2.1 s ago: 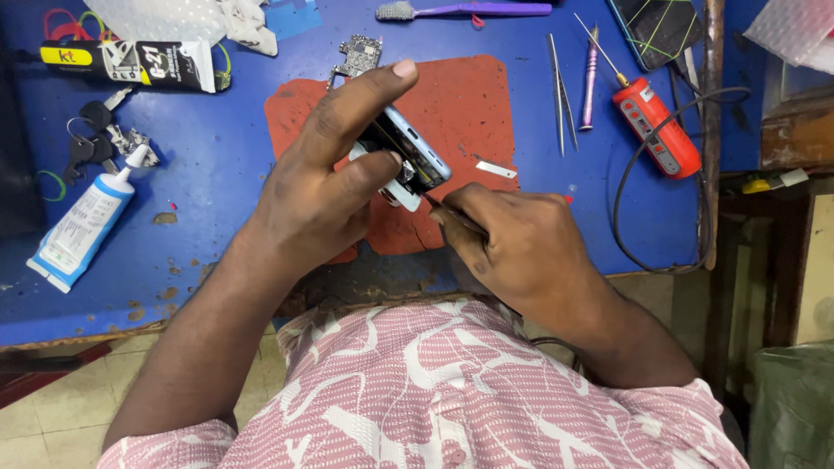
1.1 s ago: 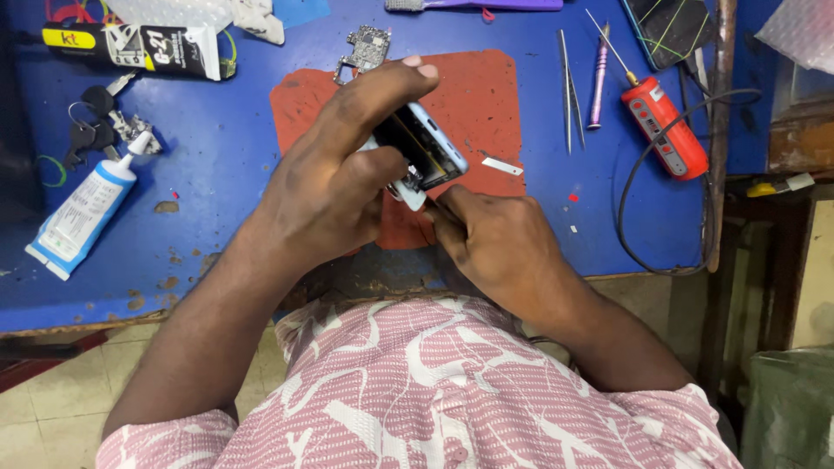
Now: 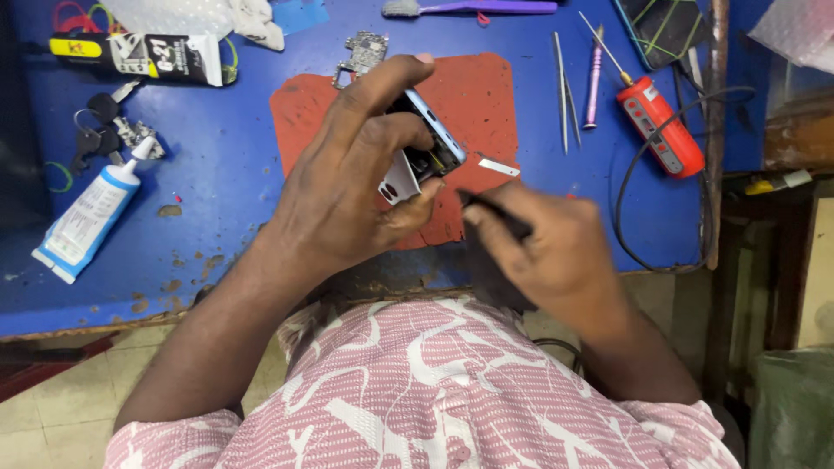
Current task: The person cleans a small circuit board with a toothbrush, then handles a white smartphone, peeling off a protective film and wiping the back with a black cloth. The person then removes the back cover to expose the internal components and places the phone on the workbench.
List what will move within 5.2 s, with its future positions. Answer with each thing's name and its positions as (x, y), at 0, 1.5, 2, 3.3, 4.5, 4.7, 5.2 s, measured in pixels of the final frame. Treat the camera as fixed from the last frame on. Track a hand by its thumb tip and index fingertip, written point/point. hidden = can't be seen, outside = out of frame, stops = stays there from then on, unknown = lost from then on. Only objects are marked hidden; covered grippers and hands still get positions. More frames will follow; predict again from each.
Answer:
light blue smartphone body: (427, 141) (453, 171) (460, 170) (384, 301) (404, 307) (414, 312) (412, 306)
light blue phone back cover: (397, 180) (458, 176) (460, 174) (384, 306) (404, 312) (415, 319) (413, 312)
thin black rectangular sheet: (495, 219) (543, 106) (540, 109) (459, 248) (488, 239) (495, 239) (484, 226)
left hand: (435, 181)/(420, 135) (477, 201)/(467, 129) (428, 206)/(404, 103) (339, 250)/(349, 245) (384, 258)/(393, 259) (403, 270)/(412, 270) (392, 253)/(406, 252)
right hand: (473, 213)/(479, 202) (512, 105)/(539, 100) (505, 126)/(533, 111) (435, 289)/(433, 263) (430, 276)/(438, 270) (437, 256)/(445, 253) (432, 276)/(443, 268)

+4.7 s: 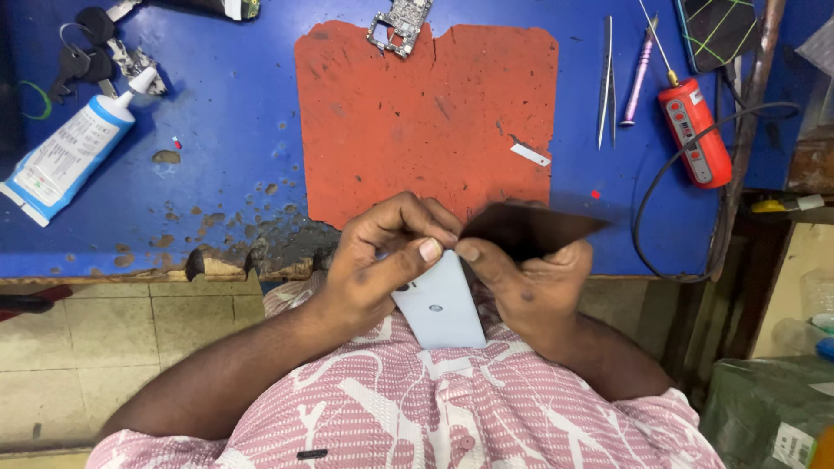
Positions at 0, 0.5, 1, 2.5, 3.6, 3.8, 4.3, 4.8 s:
light blue smartphone body: (437, 294) (434, 288) (442, 291) (448, 284) (466, 304) (464, 292) (411, 188) (407, 148)
light blue phone back cover: (437, 301) (433, 294) (441, 299) (447, 291) (465, 309) (463, 298) (415, 200) (419, 184)
thin black rectangular sheet: (529, 229) (519, 215) (524, 235) (520, 227) (467, 252) (439, 241) (563, 54) (579, 62)
left hand: (431, 250)/(438, 251) (420, 230)/(432, 231) (408, 225)/(449, 245) (406, 212)/(488, 202) (462, 280)/(478, 272) (459, 260)/(495, 261) (317, 152)/(415, 104) (346, 164)/(420, 108)
right hand: (465, 240)/(473, 238) (460, 260)/(469, 252) (483, 260)/(489, 242) (486, 246)/(495, 230) (445, 269)/(454, 252) (455, 246)/(459, 221) (543, 107)/(561, 52) (444, 185)/(462, 152)

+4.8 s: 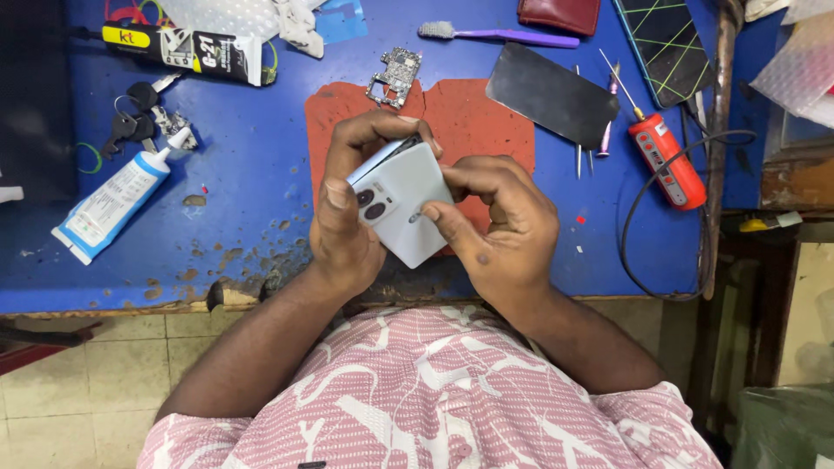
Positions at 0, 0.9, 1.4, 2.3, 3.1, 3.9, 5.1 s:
light blue smartphone body: (391, 176) (394, 195) (389, 261) (401, 230) (351, 168) (378, 204) (359, 191)
light blue phone back cover: (405, 207) (405, 221) (411, 291) (418, 259) (381, 204) (394, 243) (383, 250)
left hand: (337, 191)/(403, 142) (328, 196)/(427, 173) (348, 264)/(442, 245) (352, 228)/(444, 212) (284, 172)/(387, 155) (311, 192)/(405, 182) (272, 176)/(353, 120)
right hand: (430, 208)/(444, 177) (422, 227)/(437, 206) (452, 273)/(442, 267) (428, 254)/(428, 249) (420, 239)/(430, 220) (401, 252)/(404, 241) (401, 274)/(399, 244)

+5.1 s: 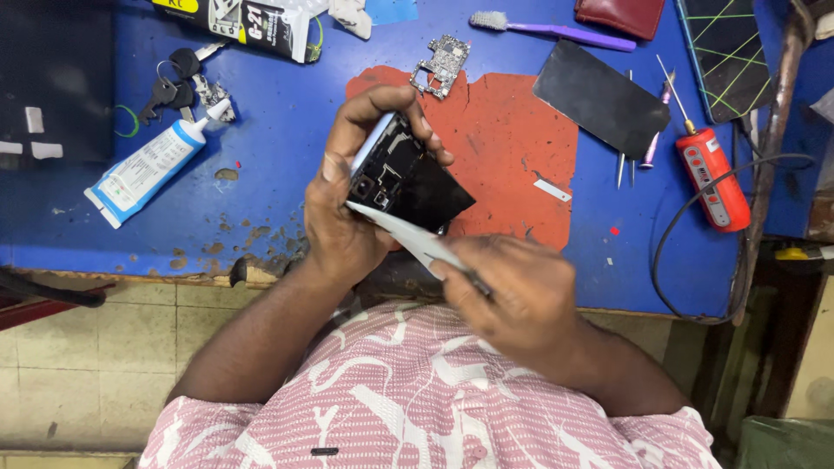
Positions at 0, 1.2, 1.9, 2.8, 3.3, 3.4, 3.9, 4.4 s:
light blue smartphone body: (407, 180) (397, 171) (406, 164) (413, 183) (412, 170) (419, 174) (450, 170) (469, 176)
light blue phone back cover: (417, 242) (562, 60) (563, 67) stops
left hand: (325, 156)/(406, 107) (295, 109)/(359, 78) (307, 107)/(378, 80) (327, 103)/(395, 86) (318, 102)/(385, 77) (323, 106)/(387, 85) (327, 129)/(371, 99) (334, 153)/(343, 135)
right hand: (435, 269)/(437, 238) (560, 94)/(552, 56) (450, 233)/(433, 193) (462, 235)/(457, 228) (471, 254)/(474, 241) (471, 257)/(486, 244) (473, 227)/(481, 173) (597, 169)/(606, 150)

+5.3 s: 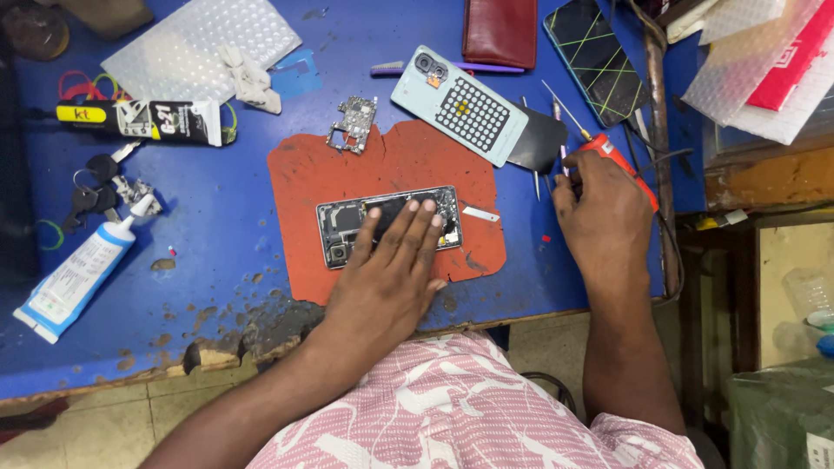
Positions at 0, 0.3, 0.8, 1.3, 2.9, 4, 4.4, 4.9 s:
light blue phone back cover: (459, 107) (459, 107) (459, 107) (458, 103) (483, 91) stops
pink precision screwdriver: (562, 137) (562, 137) (562, 137) (562, 137) (562, 137) (410, 248) (404, 253) (400, 260)
left hand: (439, 284)/(434, 220) (448, 284)/(444, 221) (425, 281)/(435, 234) (302, 249)/(308, 212) (313, 247)/(322, 213) (358, 270)/(329, 188) stops
right hand: (560, 181)/(572, 167) (547, 184)/(554, 184) (456, 240)/(453, 210) (486, 159)/(486, 97) unknown

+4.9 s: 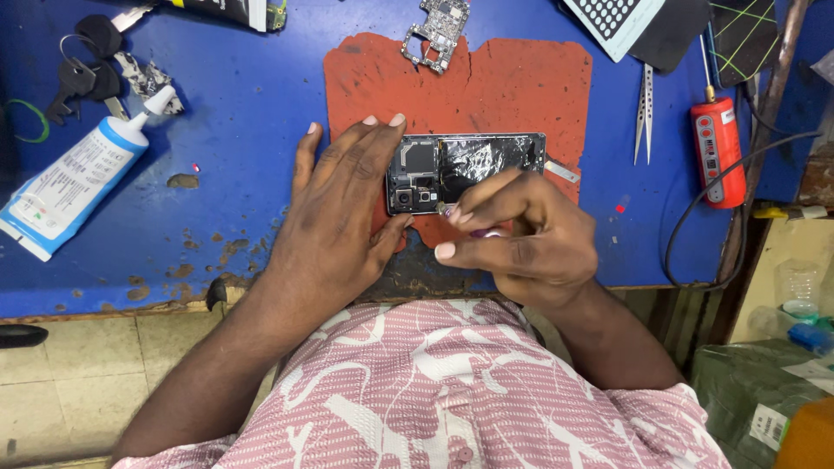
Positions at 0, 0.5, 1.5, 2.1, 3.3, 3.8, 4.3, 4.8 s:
pink precision screwdriver: (472, 224) (456, 212) (468, 208) (479, 211) (472, 180) hidden hidden hidden
left hand: (408, 223)/(397, 122) (384, 214)/(384, 115) (416, 123)/(414, 112) (423, 178)/(437, 158) (419, 153)/(418, 139) (417, 156)/(420, 143) (409, 156)/(427, 140) (418, 161)/(428, 148)
right hand: (455, 237)/(445, 247) (460, 238)/(446, 219) (480, 213)/(474, 201) (513, 214)/(518, 199) (488, 170)/(480, 154) (460, 209)/(439, 203) (473, 199)/(454, 189) (489, 198)/(458, 190)

